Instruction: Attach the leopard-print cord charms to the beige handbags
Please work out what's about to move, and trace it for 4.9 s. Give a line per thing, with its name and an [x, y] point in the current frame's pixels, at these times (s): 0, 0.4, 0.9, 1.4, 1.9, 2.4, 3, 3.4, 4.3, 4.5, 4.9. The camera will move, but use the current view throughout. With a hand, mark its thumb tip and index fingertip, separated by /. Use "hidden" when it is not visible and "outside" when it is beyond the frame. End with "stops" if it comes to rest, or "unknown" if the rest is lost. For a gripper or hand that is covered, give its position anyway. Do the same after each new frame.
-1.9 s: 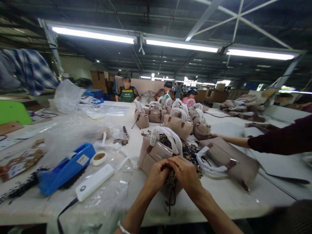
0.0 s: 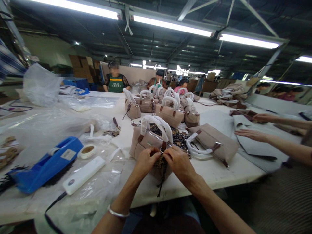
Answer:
leopard-print cord charm: [161, 164] [162, 162] [161, 160] [162, 163] [162, 163] [162, 155] [163, 168] [163, 172] [162, 173] stops
left hand: [161, 153]/[161, 156] [160, 152]/[162, 155] [154, 148]/[155, 151] [160, 146]/[163, 149] [162, 145]/[166, 144] [171, 160]/[176, 157] [162, 155]/[162, 156] [159, 153]/[159, 153] [159, 153]/[158, 156] [160, 153]/[159, 156] [160, 154]/[161, 158]
right hand: [166, 153]/[165, 157] [168, 149]/[165, 147] [165, 147]/[165, 153] [167, 149]/[163, 153] [168, 148]/[165, 149] [177, 148]/[175, 149] [168, 159]/[167, 160] [164, 156]/[162, 160] [162, 153]/[161, 159] [164, 154]/[163, 158] [164, 154]/[164, 160]

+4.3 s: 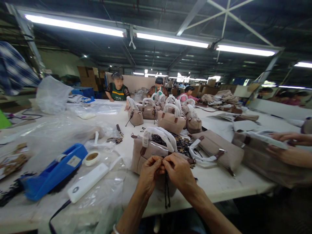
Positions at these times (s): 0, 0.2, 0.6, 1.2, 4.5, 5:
beige handbag with wrapped handles: [171, 121] [171, 121] [171, 121] [171, 121] [168, 115] [155, 155]
left hand: [162, 160]/[161, 162] [163, 160]/[162, 163] [163, 160]/[164, 165] [166, 162]/[169, 166] [146, 158]/[150, 159] [135, 148]/[136, 147]
right hand: [165, 160]/[165, 166] [167, 161]/[166, 165] [167, 161]/[167, 167] [168, 161]/[169, 167] [172, 92]/[169, 93] [157, 116]/[154, 114]

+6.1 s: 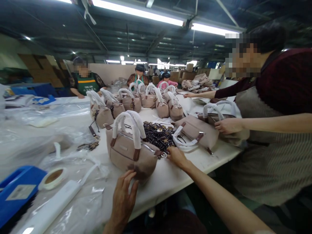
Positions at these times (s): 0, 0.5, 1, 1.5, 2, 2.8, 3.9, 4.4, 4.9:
leopard-print cord charm: [165, 155] [179, 165] [170, 188] [162, 211] [154, 226] [154, 210] [151, 203] [152, 202] [150, 198]
left hand: [135, 182]/[135, 174] [166, 177]/[168, 175] [171, 178]/[175, 175] [164, 194]/[168, 199] [156, 198]/[161, 204] [154, 192]/[158, 202] [148, 189]/[149, 193] [146, 183]/[147, 190] [149, 182]/[151, 183]
right hand: [168, 157]/[166, 156] [174, 157]/[174, 158] [181, 190]/[180, 189] [166, 201]/[162, 191] [165, 206]/[159, 200] [160, 197]/[158, 196] [154, 189]/[155, 189] [152, 188]/[150, 185] [155, 181]/[155, 184]

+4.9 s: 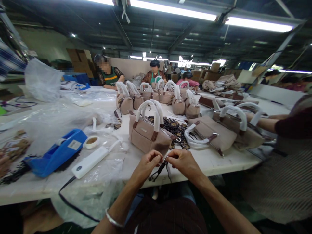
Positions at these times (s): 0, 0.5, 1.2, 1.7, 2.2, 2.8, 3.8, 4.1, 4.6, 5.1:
beige handbag with wrapped handles: [150, 135] [150, 135] [150, 135] [150, 135] [150, 135] [148, 138] [150, 141] [150, 141] [148, 141] [146, 141]
leopard-print cord charm: [162, 169] [161, 166] [161, 159] [163, 152] [162, 151] [163, 147] [162, 144] [160, 143] [159, 143] [163, 146]
left hand: [163, 157]/[163, 159] [160, 154]/[159, 158] [159, 150]/[158, 151] [161, 140]/[161, 143] [157, 136]/[157, 138] [160, 129]/[159, 130] [159, 134]/[160, 136] [158, 134]/[160, 135] [157, 132]/[158, 133] [158, 134]/[158, 136]
right hand: [167, 159]/[167, 161] [163, 160]/[162, 158] [166, 148]/[164, 152] [164, 142]/[162, 146] [164, 141]/[162, 145] [164, 135]/[163, 137] [163, 134]/[164, 136] [163, 134]/[164, 137] [159, 131]/[158, 133] [160, 133]/[161, 132]

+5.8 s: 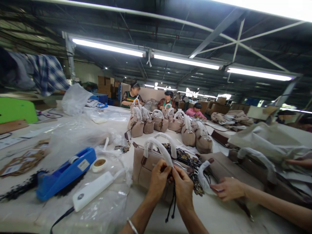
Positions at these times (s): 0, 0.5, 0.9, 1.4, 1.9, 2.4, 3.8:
beige handbag with wrapped handles: [154, 169] [152, 169] [155, 172] [163, 170] [164, 167] stops
leopard-print cord charm: [172, 179] [173, 181] [178, 184] [179, 184] [172, 184] [172, 184] [165, 180]
left hand: [170, 166]/[170, 170] [169, 166]/[170, 169] [170, 168]/[170, 171] [173, 168]/[172, 167] [169, 180]/[170, 174] [169, 183]/[171, 177] [133, 173]/[127, 173]
right hand: [173, 167]/[172, 165] [171, 171]/[171, 169] [172, 171]/[170, 171] [177, 173]/[175, 170] [179, 184]/[180, 174] [182, 184]/[183, 186] [180, 199]/[182, 190]

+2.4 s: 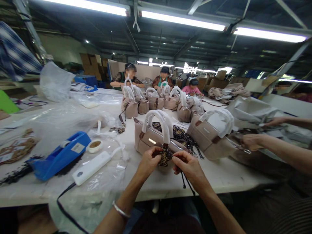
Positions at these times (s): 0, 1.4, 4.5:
leopard-print cord charm: [164, 157] [159, 152] [159, 152]
left hand: [161, 157]/[163, 151] [128, 151]/[123, 152] [124, 140]/[124, 143]
right hand: [172, 156]/[174, 158] [172, 167]/[174, 160] [139, 178]/[142, 182]

